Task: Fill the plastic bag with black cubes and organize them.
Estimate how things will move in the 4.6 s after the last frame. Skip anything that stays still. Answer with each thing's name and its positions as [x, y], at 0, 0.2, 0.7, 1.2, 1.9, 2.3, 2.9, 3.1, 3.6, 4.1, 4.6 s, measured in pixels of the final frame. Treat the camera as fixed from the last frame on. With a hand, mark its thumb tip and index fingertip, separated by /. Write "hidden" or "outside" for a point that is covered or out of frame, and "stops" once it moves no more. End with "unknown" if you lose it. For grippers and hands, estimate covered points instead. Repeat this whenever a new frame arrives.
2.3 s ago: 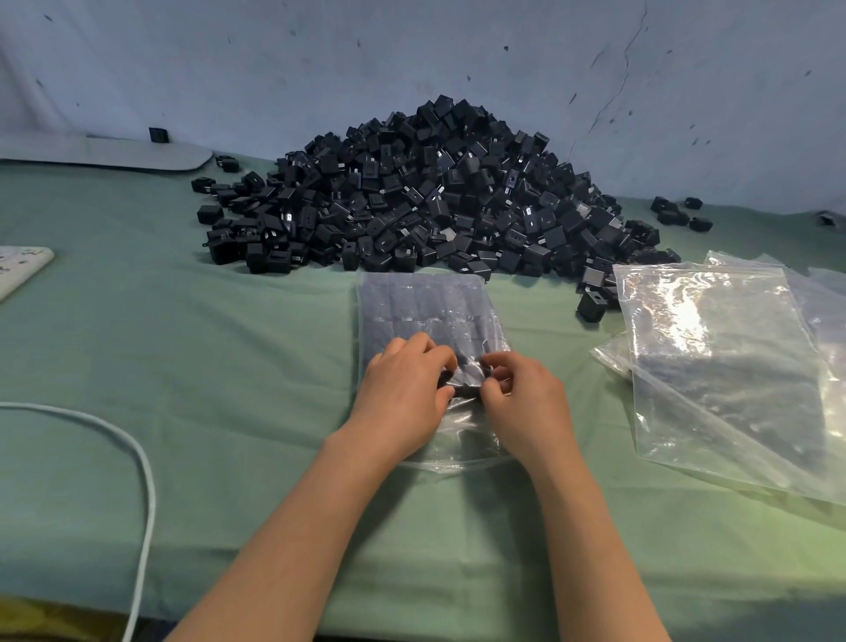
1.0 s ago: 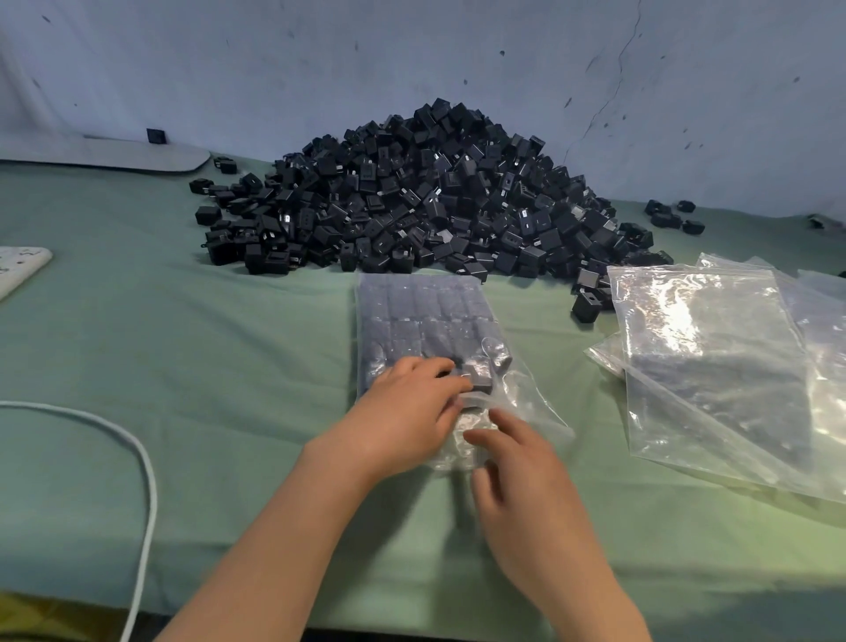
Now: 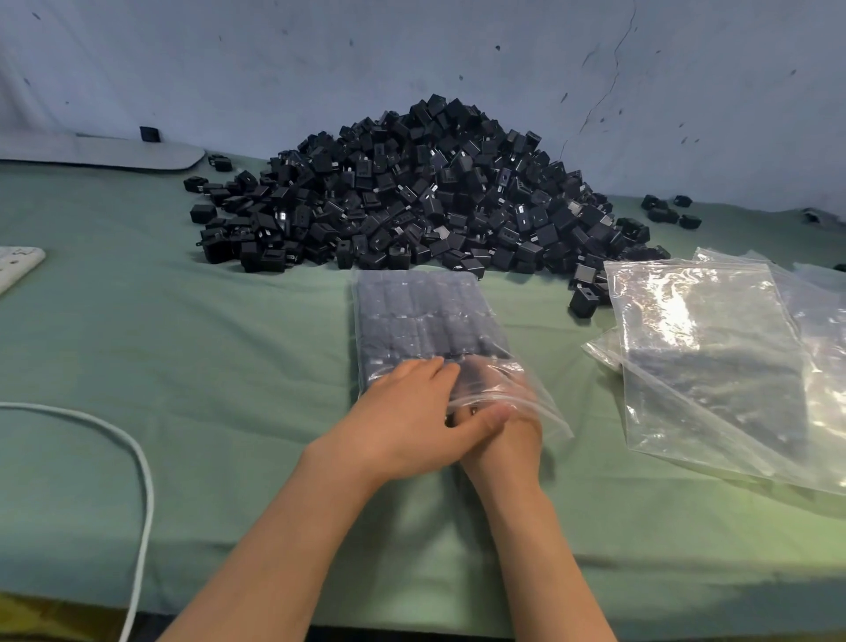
left hand: [502, 413]/[457, 366] [502, 414]/[456, 363] [499, 417]/[456, 363] [499, 415]/[462, 394] [500, 416]/[462, 393] [492, 392]/[470, 418] [425, 383]/[384, 315] [427, 388]/[375, 314] [428, 386]/[373, 312] [421, 381]/[368, 306] [400, 382]/[365, 318]
right hand: [462, 383]/[453, 374] [472, 379]/[459, 373] [457, 381]/[451, 374] [460, 393]/[458, 366] [465, 396]/[459, 367] [493, 428]/[467, 420] [468, 358]/[468, 344] [469, 356]/[474, 340] [467, 353]/[473, 337] [463, 342]/[472, 327] [471, 374]/[477, 335]

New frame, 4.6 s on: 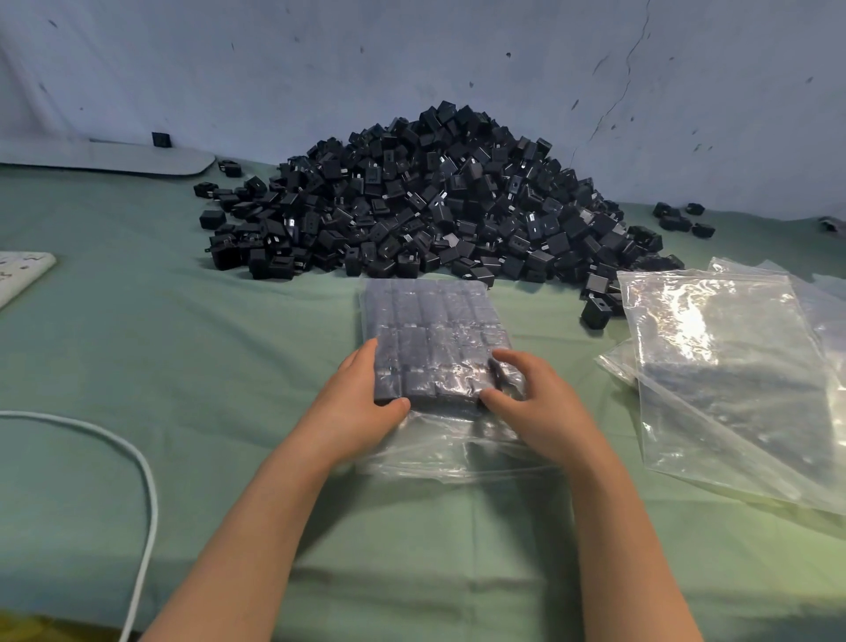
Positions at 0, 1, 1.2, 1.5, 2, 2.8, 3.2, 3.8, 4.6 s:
black cube charger: hidden hidden hidden hidden hidden [523, 364] [500, 406] [509, 384] [515, 385]
left hand: [409, 394]/[374, 328] [426, 371]/[393, 310] [449, 309]/[434, 284] [450, 270]/[451, 263] [423, 254]/[435, 262] [491, 401]/[494, 408] [501, 374]/[501, 380] [514, 400]/[500, 416] [514, 416]/[503, 422]
right hand: [481, 387]/[488, 346] [479, 341]/[485, 329] [465, 290]/[474, 285] [460, 267]/[463, 274] [436, 288]/[398, 281] [516, 382]/[501, 354] [468, 442]/[445, 405] [485, 432]/[490, 394] [512, 448]/[484, 436]

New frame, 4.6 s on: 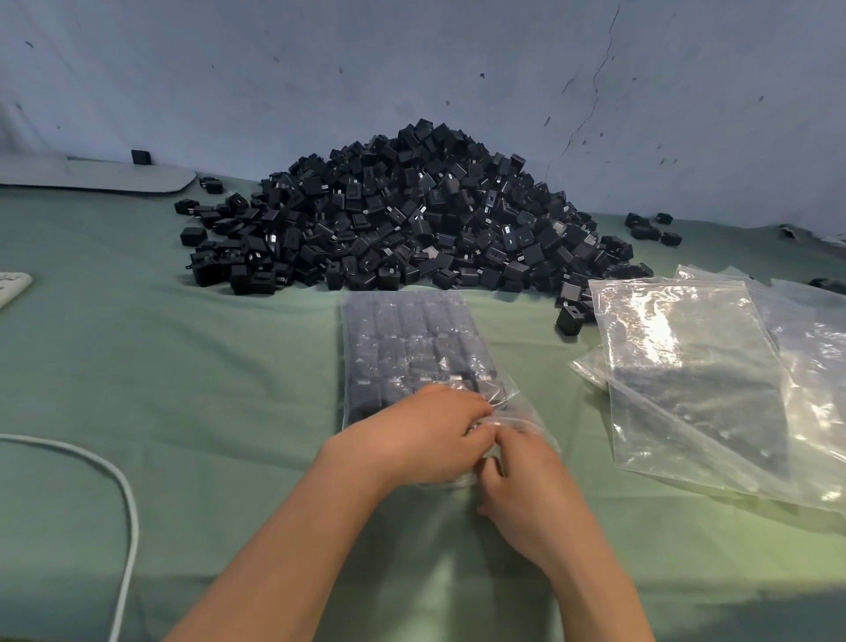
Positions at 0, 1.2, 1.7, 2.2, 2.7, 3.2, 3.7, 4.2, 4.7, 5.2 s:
left hand: [489, 422]/[481, 428] [466, 396]/[464, 355] [472, 398]/[473, 359] [474, 397]/[473, 359] [470, 431]/[484, 386] [467, 406]/[486, 372] [467, 415]/[486, 386] [468, 409]/[478, 393] [466, 413]/[477, 402] [495, 424]/[490, 434]
right hand: [488, 452]/[462, 442] [503, 384]/[503, 378] [501, 385]/[502, 382] [492, 389]/[503, 369] [489, 466]/[464, 471] [456, 427]/[463, 373] [463, 432]/[464, 389] [465, 423]/[455, 396] [469, 425]/[467, 375] [522, 371]/[502, 360]

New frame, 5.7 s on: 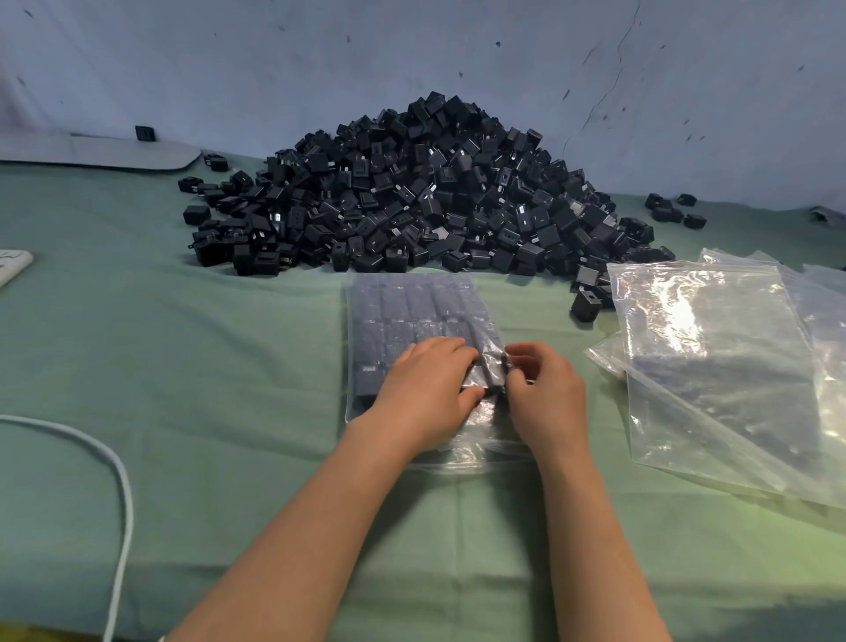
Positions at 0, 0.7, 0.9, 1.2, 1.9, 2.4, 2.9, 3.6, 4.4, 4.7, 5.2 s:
left hand: [485, 382]/[479, 348] [487, 379]/[480, 346] [493, 388]/[478, 346] [494, 383]/[476, 352] [494, 380]/[477, 348] [495, 380]/[475, 351] [482, 382]/[472, 343] [482, 382]/[470, 336] [465, 382]/[438, 321] [467, 382]/[439, 322] [391, 355]/[351, 316]
right hand: [517, 369]/[505, 349] [516, 367]/[509, 353] [515, 366]/[515, 357] [516, 371]/[510, 361] [513, 369]/[506, 359] [513, 373]/[496, 357] [512, 373]/[498, 356] [517, 377]/[501, 363] [502, 369]/[494, 360] [504, 372]/[490, 367] [506, 366]/[504, 354]

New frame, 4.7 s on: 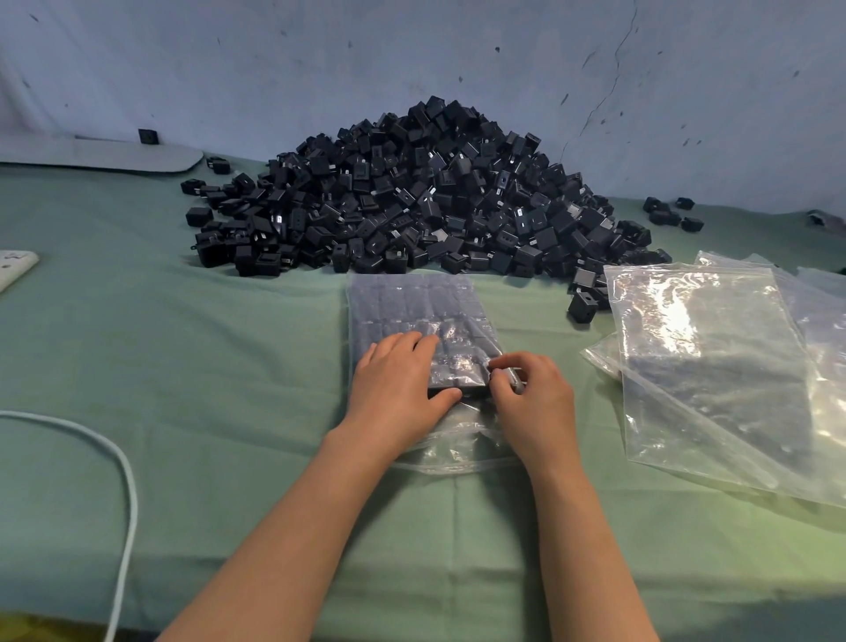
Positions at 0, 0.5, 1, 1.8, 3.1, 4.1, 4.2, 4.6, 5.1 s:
clear plastic bag filled with black cubes: [428, 367] [427, 367] [428, 365] [429, 337] stops
black cube charger: hidden hidden hidden hidden [358, 221] [413, 324] [416, 315] [422, 330] [442, 390]
left hand: [464, 381]/[437, 322] [390, 354]/[351, 316] [390, 388]/[363, 323] [399, 353]/[377, 288] [330, 235]/[348, 245] [402, 307]/[425, 310] [404, 318]/[420, 311] [404, 318]/[406, 334] [409, 363]/[408, 366]
right hand: [501, 371]/[487, 366] [503, 365]/[501, 354] [468, 386]/[488, 348] [466, 356]/[481, 328] [369, 221]/[356, 210] [410, 343]/[391, 309] [411, 344]/[404, 299] [413, 372]/[389, 340] [443, 412]/[412, 385]

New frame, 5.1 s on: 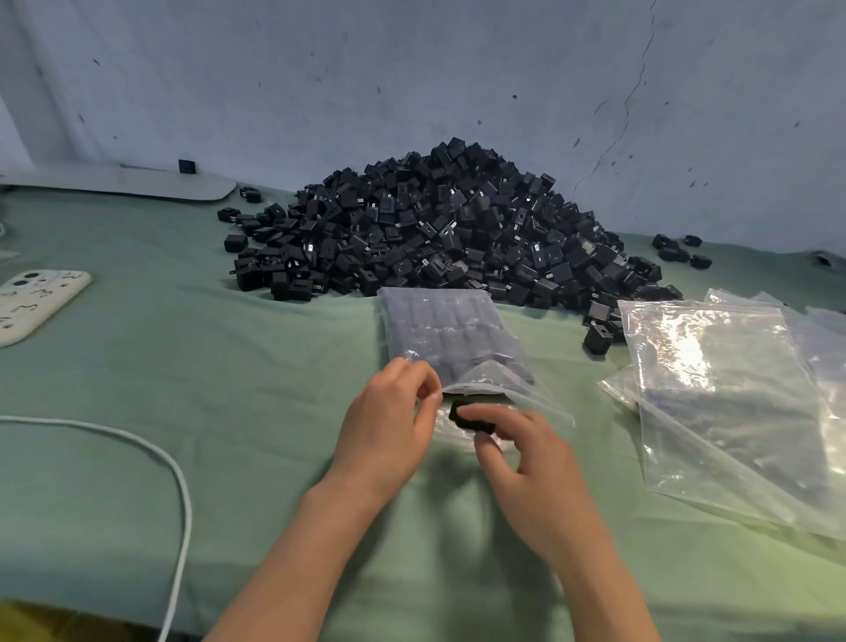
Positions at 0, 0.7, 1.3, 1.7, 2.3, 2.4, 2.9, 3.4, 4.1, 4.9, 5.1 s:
clear plastic bag filled with black cubes: [457, 363] [460, 365] [459, 366] [460, 365] [459, 366] [458, 368] [454, 369] [451, 369] [450, 371] [448, 378] [447, 378]
black cube charger: [472, 416] [435, 429] [413, 407] [408, 404] [411, 402] hidden hidden hidden hidden hidden hidden
left hand: [441, 388]/[439, 392] [394, 396]/[389, 392] [389, 400]/[395, 371] [390, 401]/[392, 378] [392, 398]/[390, 372] [411, 384]/[398, 351] [426, 401]/[396, 353] [424, 390]/[388, 365] [428, 383]/[392, 360] [409, 339]/[408, 326] [406, 337]/[398, 321]
right hand: [473, 436]/[446, 410] [461, 437]/[440, 418] [417, 410]/[435, 408] [406, 401]/[431, 407] [438, 437]/[439, 447] [472, 425]/[461, 438] [482, 397]/[475, 403] [506, 383]/[507, 369] [503, 381]/[505, 368] [492, 336]/[490, 333] [490, 340]/[486, 335]

